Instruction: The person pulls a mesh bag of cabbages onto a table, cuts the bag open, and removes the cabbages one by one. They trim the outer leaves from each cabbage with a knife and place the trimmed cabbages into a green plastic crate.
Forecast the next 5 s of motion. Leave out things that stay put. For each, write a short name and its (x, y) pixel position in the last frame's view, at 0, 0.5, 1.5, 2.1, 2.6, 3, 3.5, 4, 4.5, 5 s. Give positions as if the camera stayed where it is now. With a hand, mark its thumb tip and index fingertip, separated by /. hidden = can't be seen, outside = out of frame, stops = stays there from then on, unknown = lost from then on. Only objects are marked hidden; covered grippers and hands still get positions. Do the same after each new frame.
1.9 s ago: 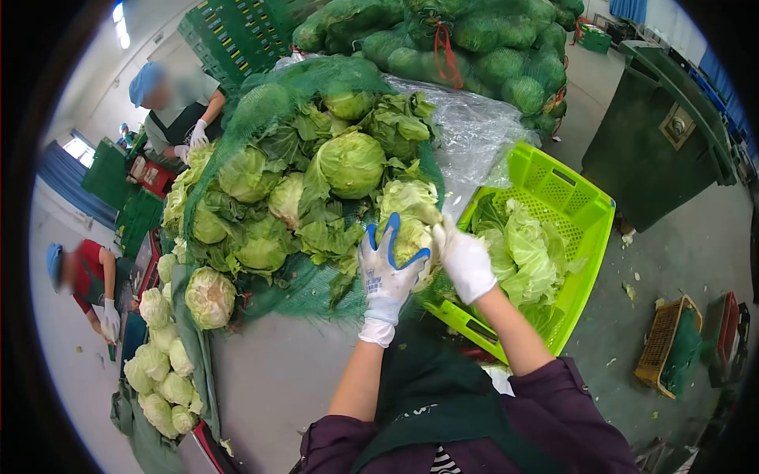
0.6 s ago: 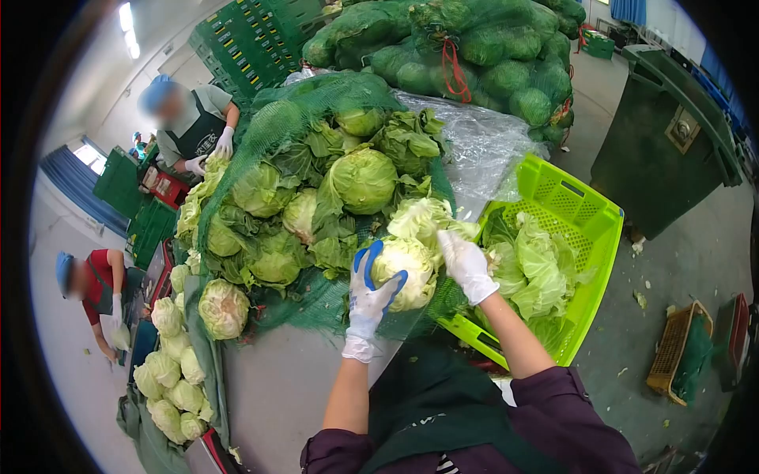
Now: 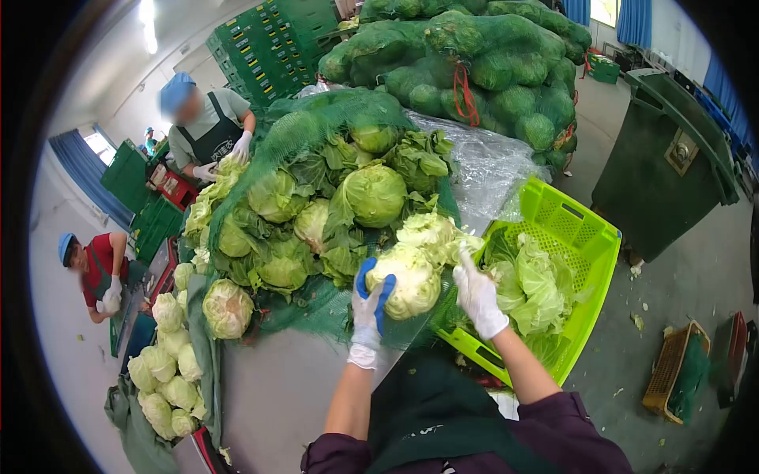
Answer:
pale cabbage head: (406, 282) (415, 280) (420, 282) (425, 276) (433, 287) (425, 280) (427, 282) (397, 290) (414, 283) (421, 282)
trimming knife: (460, 246) (456, 249) (449, 255) (443, 263) (468, 244) (425, 265) hidden hidden hidden (456, 236)
left hand: (387, 281)/(371, 261) (408, 276)/(391, 256) (411, 294)/(394, 268) (431, 275)/(412, 253) (434, 292)/(419, 266) (422, 281)/(402, 249) (429, 287)/(406, 248) (399, 298)/(369, 275) (415, 274)/(401, 250) (414, 282)/(400, 260)
right hand: (454, 266)/(468, 249) (439, 271)/(447, 248) (440, 281)/(451, 260) (449, 276)/(464, 256) (474, 252)/(471, 266) (441, 274)/(444, 246) (433, 242)/(442, 236) (458, 238)/(482, 229) (441, 278)/(450, 263) (454, 240)/(459, 254)

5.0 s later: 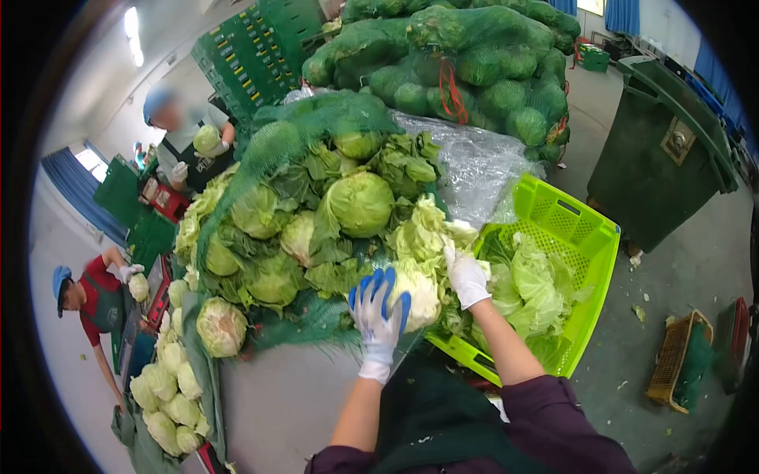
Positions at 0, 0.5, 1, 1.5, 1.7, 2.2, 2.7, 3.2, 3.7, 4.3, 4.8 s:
pale cabbage head: (410, 296) (391, 294) (409, 288) (387, 301) (399, 303) (408, 307) (424, 298) (430, 300) (420, 296) (412, 306) (422, 279)
trimming knife: (447, 243) (419, 266) (406, 269) (393, 272) (427, 260) (438, 275) (427, 284) hidden hidden hidden (454, 284)
loose pale cabbage leaves: (427, 236) (427, 236) (427, 236) (427, 236) (427, 236) (427, 236) (427, 236) (437, 239) (442, 246) stops
left hand: (404, 296)/(387, 275) (382, 296)/(356, 276) (432, 300)/(406, 264) (397, 297)/(377, 264) (398, 292)/(364, 264) (415, 324)/(382, 281) (431, 301)/(403, 274) (434, 316)/(417, 274) (434, 322)/(405, 279) (412, 339)/(394, 292) (440, 295)/(414, 243)
right hand: (444, 247)/(452, 261) (405, 294)/(425, 274) (438, 261)/(449, 263) (405, 289)/(416, 289) (428, 264)/(436, 262) (421, 300)/(439, 260) (444, 292)/(452, 259) (432, 241)/(449, 243) (448, 286)/(461, 264) (457, 267)/(469, 269) (469, 306)/(474, 287)

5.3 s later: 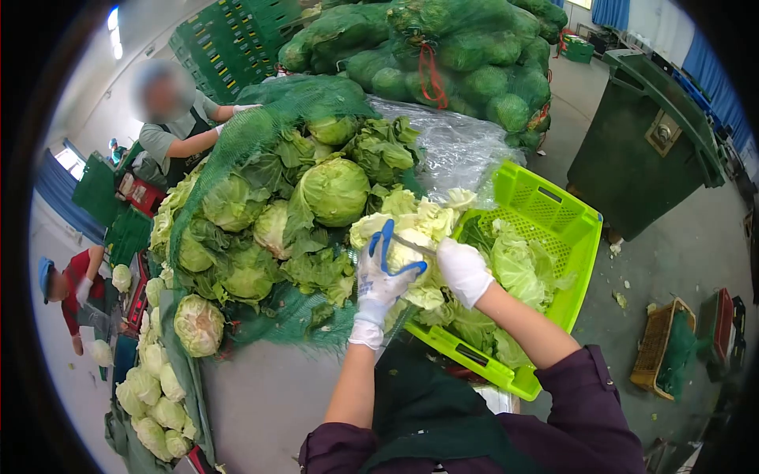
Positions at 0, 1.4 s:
pale cabbage head: (403, 255) (392, 276)
left hand: (417, 270)/(389, 223) (402, 284)/(386, 249)
right hand: (447, 257)/(446, 254) (398, 267)/(421, 243)

